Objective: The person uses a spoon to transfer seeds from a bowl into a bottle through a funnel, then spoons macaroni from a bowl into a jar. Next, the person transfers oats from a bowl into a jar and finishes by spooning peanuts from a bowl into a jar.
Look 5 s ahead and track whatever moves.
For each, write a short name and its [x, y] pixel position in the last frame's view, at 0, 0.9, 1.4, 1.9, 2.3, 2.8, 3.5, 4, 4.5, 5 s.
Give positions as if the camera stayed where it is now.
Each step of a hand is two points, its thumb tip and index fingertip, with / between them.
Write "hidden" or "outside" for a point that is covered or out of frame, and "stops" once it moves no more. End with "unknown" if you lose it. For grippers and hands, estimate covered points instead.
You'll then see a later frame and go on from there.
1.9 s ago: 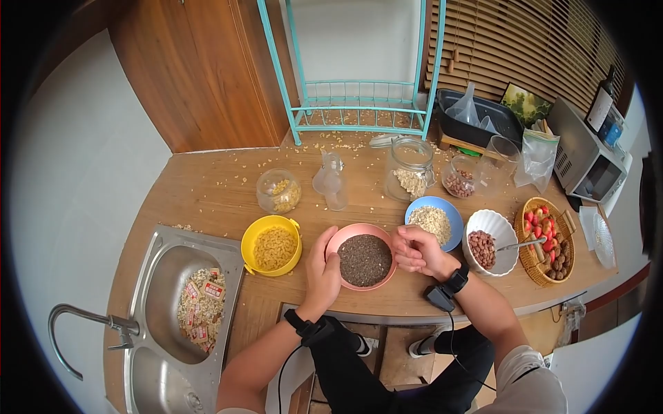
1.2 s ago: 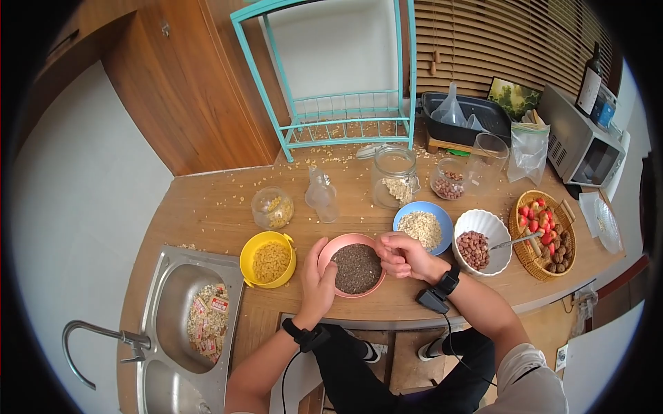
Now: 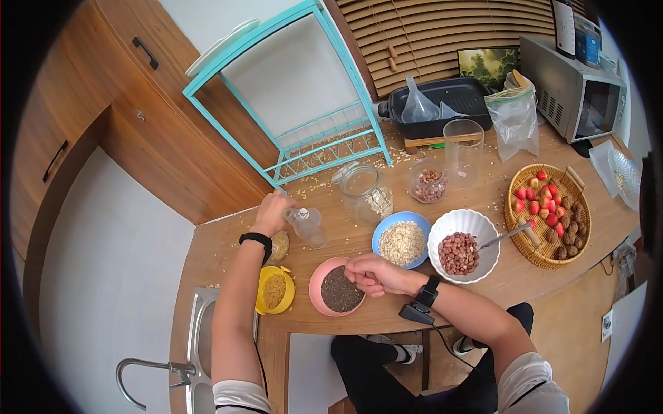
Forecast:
pink bowl of seeds: [338, 287] [338, 287] [338, 287] [338, 287] [338, 287] [329, 290] [322, 320] [251, 203] [267, 198] [262, 219]
translucent plastic funnel: [302, 221] [247, 179] [255, 199] [275, 201] [274, 207] [273, 215] [293, 226] [316, 251] stops
clear bottle: [313, 232] [313, 232] [313, 232] [313, 232] [313, 232] [305, 245] [318, 248] [341, 279] stops
left hand: [287, 215]/[296, 208] [261, 201]/[262, 191] [280, 208]/[282, 202] [296, 218]/[281, 201] [299, 223]/[289, 210] [297, 234]/[287, 221] [313, 249]/[305, 234] [335, 276]/[329, 252] [241, 243]/[276, 227] [234, 235]/[260, 218]
right hand: [350, 265]/[356, 279] [350, 264]/[356, 282] [350, 264]/[356, 281] [349, 263]/[354, 282] [336, 300]/[340, 283] [345, 324]/[311, 273] [342, 360]/[276, 308] [245, 264]/[207, 165] [259, 232]/[239, 173] [244, 249]/[236, 186]

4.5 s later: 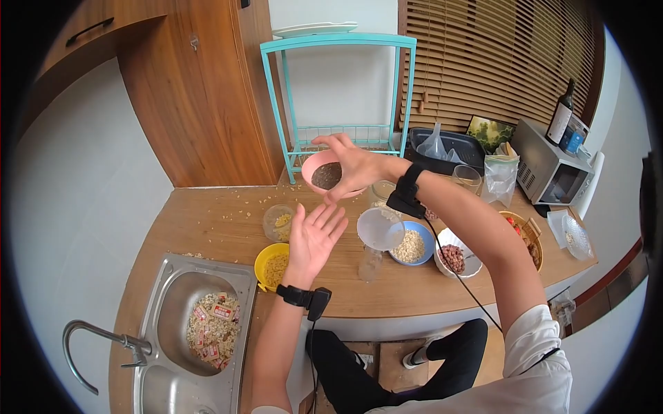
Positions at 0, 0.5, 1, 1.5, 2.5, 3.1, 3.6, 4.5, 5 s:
pink bowl of seeds: [330, 174] [321, 191] [328, 224] [339, 232] [333, 234] stops
metal spoon: [470, 257] [470, 257] [470, 257] [478, 252] [490, 234] [426, 204] [400, 223] [376, 210] [357, 219]
left hand: [299, 206]/[326, 203] [300, 196]/[320, 189] [314, 230]/[327, 225] [325, 238]/[339, 234] [315, 241]/[328, 242] stops
right hand: [332, 199]/[319, 142] [329, 209]/[318, 152] [491, 224]/[503, 237] [497, 247]/[496, 268] [502, 240]/[503, 236] [458, 211]/[452, 207] [419, 226]/[414, 224] [405, 211]/[399, 209] [396, 214]/[388, 215]

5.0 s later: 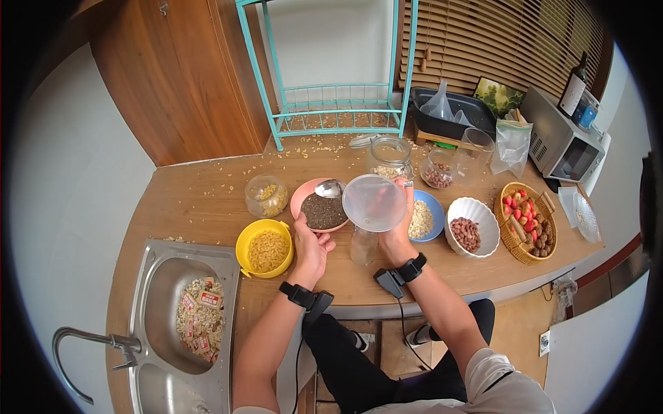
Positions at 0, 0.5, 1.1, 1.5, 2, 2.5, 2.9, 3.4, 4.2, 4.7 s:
metal spoon: [354, 187] [344, 193] [343, 169] [340, 172] [340, 184] [343, 178] [344, 176] [342, 180] [347, 165] [358, 156]
right hand: [401, 182]/[391, 182] [388, 188]/[378, 188] [366, 149]/[359, 156] [368, 143]/[361, 153] [358, 150]/[354, 163] [364, 144]/[360, 157] [368, 139]/[363, 154] [366, 142]/[362, 156] [383, 129]/[377, 140] [395, 119]/[390, 133]

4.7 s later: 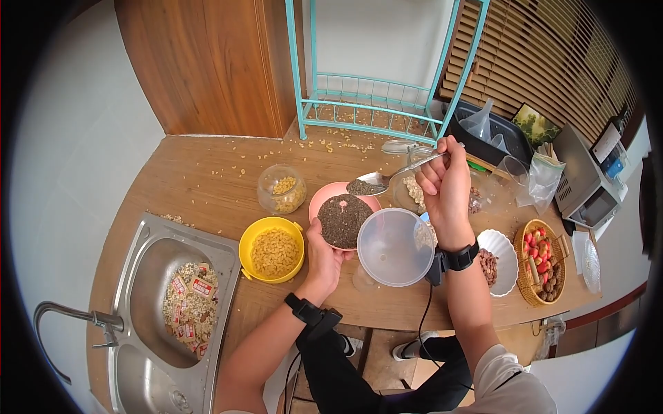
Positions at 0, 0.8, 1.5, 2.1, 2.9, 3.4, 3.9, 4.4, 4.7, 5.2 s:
metal spoon: [402, 170] [422, 186] [435, 193] [443, 196] [458, 206] [408, 172] [380, 179] [375, 186] [368, 195] [368, 192]
right hand: [452, 137]/[443, 151] [475, 135]/[468, 152] [488, 133]/[476, 157] [503, 139]/[483, 168] [549, 176]/[509, 190] [455, 134]/[431, 152] [408, 145]/[391, 163] [401, 149]/[386, 172] [391, 154]/[381, 176] [374, 170]/[370, 188]

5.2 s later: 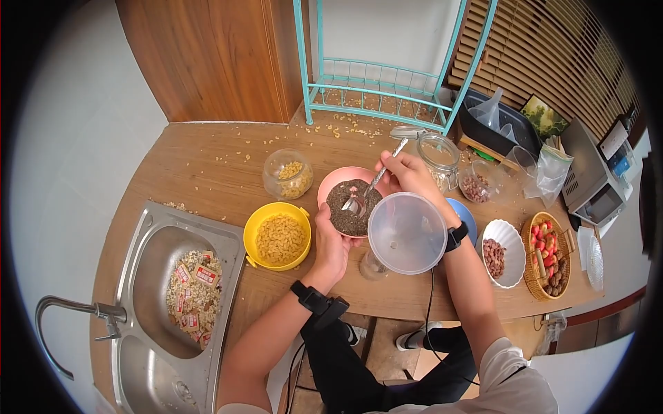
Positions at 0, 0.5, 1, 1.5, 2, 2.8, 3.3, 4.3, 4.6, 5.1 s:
metal spoon: [377, 177] [385, 174] [387, 174] [399, 162] [423, 156] [448, 172] [452, 171] [455, 174] [465, 182] [434, 154]
right hand: [383, 155]/[379, 173] [400, 143]/[392, 161] [405, 140]/[396, 157] [426, 129]/[417, 143] [459, 120]/[446, 135] [480, 119]/[464, 138] [499, 125]/[473, 145] [503, 133]/[471, 153] [528, 150]/[493, 159] [480, 122]/[459, 133]

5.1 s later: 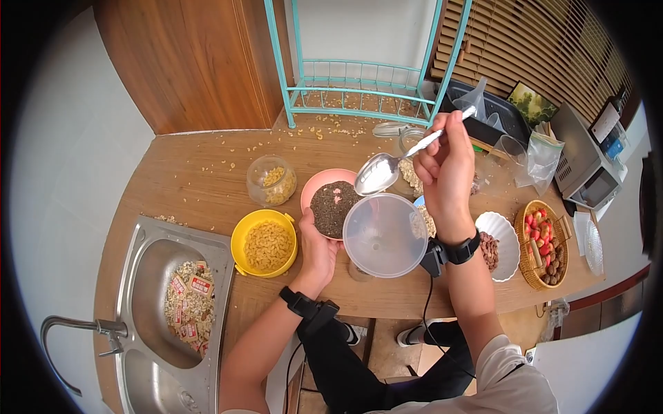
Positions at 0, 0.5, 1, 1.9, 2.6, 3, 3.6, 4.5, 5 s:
metal spoon: [412, 151] [371, 143] [360, 169] [371, 169] [388, 154] [380, 158] [368, 166] [413, 152] [423, 163]
right hand: [459, 114]/[437, 127] [416, 120]/[396, 130] [374, 144]/[364, 161] [394, 136]/[384, 151] [423, 122]/[412, 133] [407, 131]/[397, 142] [395, 138]/[386, 148] [451, 114]/[439, 127] [459, 112]/[446, 131]

